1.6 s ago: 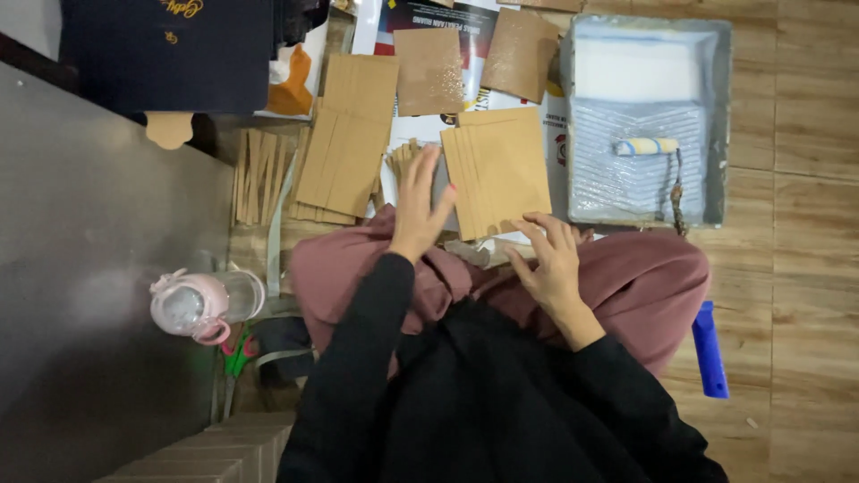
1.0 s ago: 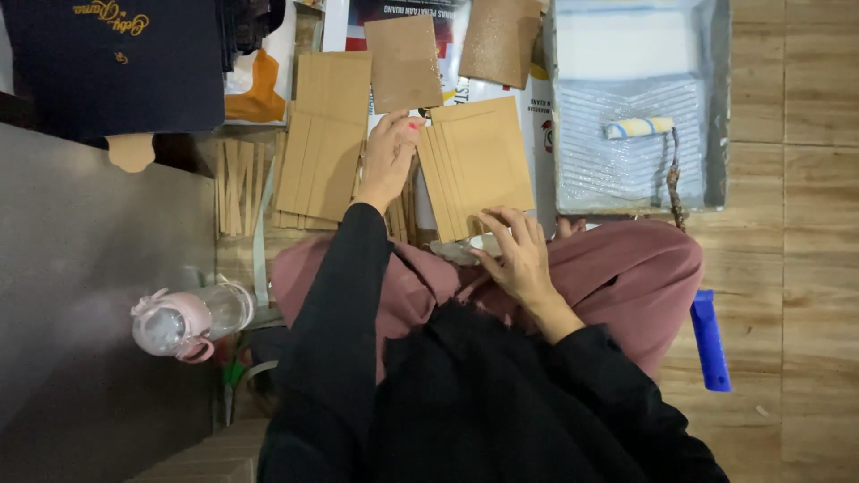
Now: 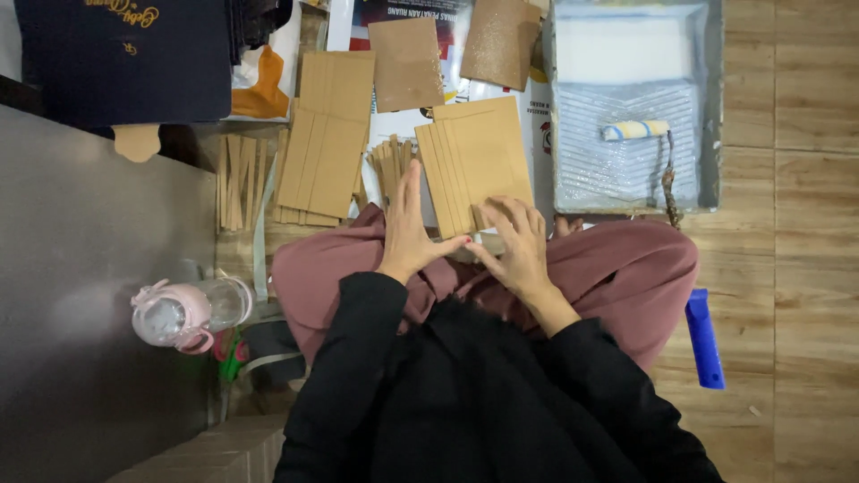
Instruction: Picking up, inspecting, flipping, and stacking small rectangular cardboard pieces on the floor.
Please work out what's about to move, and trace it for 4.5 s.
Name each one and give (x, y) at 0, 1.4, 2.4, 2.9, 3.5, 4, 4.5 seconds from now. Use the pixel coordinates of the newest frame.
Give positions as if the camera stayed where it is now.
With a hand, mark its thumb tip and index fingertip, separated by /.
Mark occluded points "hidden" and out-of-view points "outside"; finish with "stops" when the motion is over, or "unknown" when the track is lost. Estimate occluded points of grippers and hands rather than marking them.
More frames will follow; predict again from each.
cardboard piece with glued strips: (472, 174) (460, 175) (470, 175) (460, 179) (454, 184) (390, 191) (335, 143)
left hand: (469, 237)/(416, 162) (470, 239)/(414, 163) (430, 213)/(428, 189) (423, 215)/(421, 191) (411, 222)/(412, 196) (292, 240)/(277, 213) (283, 249)/(270, 224)
right hand: (463, 247)/(480, 206) (450, 136)/(448, 106) (519, 217)/(523, 210) (509, 226)/(513, 216) (502, 236)/(501, 224) (442, 239)/(442, 232) (378, 189)/(380, 183)

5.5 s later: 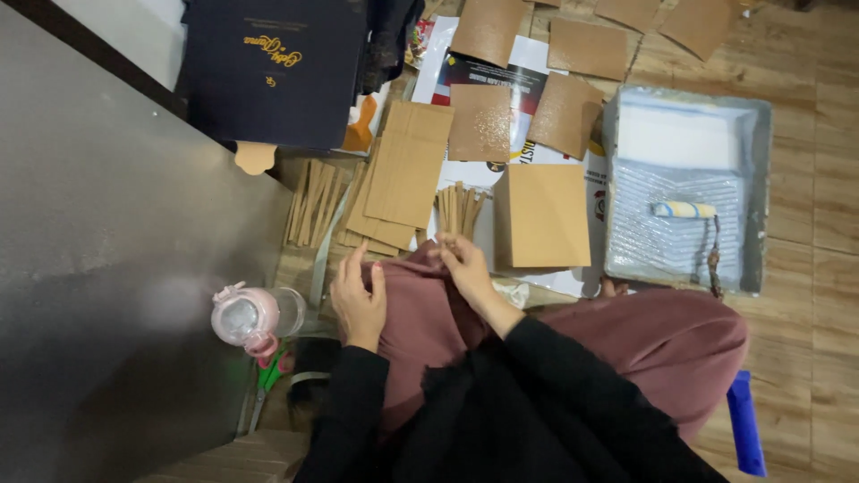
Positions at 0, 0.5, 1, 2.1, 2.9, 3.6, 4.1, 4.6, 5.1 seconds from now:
thick stack of plain cardboard rectangles: (546, 215) (546, 215) (541, 215) (559, 220) (551, 222) (552, 241) (581, 238) (568, 240) (576, 240)
left hand: (377, 265)/(366, 243) (481, 264)/(473, 234) (517, 247)/(498, 219) (528, 256)/(505, 228) (539, 271)/(502, 246) (529, 251)/(482, 180) (565, 262)/(541, 219) (549, 247)/(542, 219) (576, 240)/(557, 229)
right hand: (442, 251)/(436, 238) (580, 244)/(601, 219) (561, 258)/(577, 227) (574, 238)/(592, 226) (565, 244)/(584, 222) (580, 257)/(573, 220) (595, 255)/(648, 194) (577, 261)/(609, 211) (577, 279)/(594, 257)

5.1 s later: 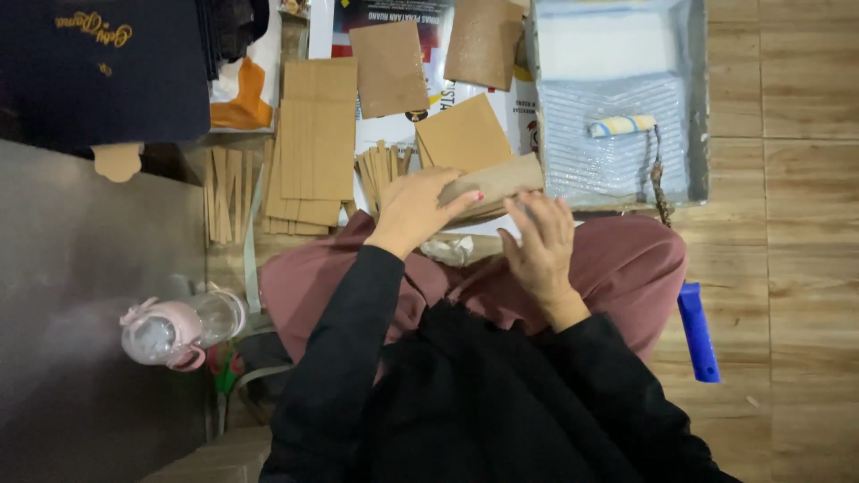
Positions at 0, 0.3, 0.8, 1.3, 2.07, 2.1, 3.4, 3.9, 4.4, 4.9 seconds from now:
left hand: (479, 189)/(465, 178) (484, 188)/(469, 178) (488, 190)/(470, 182) (490, 203)/(467, 184) (491, 205)/(467, 182) (491, 206)/(467, 183) (485, 192)/(468, 181) stops
right hand: (497, 227)/(507, 201) (492, 227)/(496, 203) (499, 215)/(508, 201) (506, 215)/(509, 208) (508, 220)/(506, 205) (507, 219)/(505, 204) (512, 216)/(503, 200) (510, 220)/(506, 211) (510, 215)/(503, 202) (513, 214)/(501, 197)

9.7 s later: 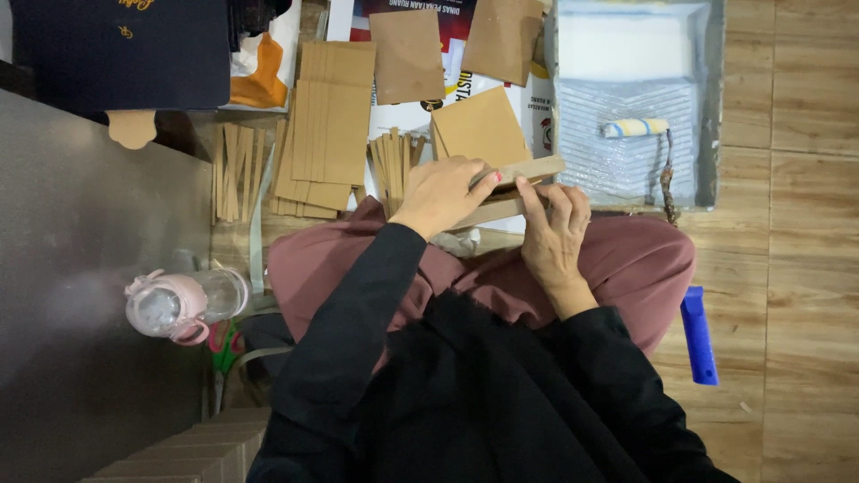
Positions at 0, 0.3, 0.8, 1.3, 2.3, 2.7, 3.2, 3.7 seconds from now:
left hand: (499, 171)/(486, 168) (497, 170)/(489, 173) (498, 171)/(489, 173) (498, 169)/(489, 174) (497, 170)/(490, 177) (495, 171)/(489, 177) (494, 166)/(488, 172) (496, 166)/(470, 194)
right hand: (526, 203)/(521, 183) (527, 204)/(520, 187) (526, 207)/(526, 185) (528, 205)/(525, 180) (501, 226)/(525, 179) (496, 227)/(523, 176) (498, 227)/(524, 182) (501, 222)/(525, 189)

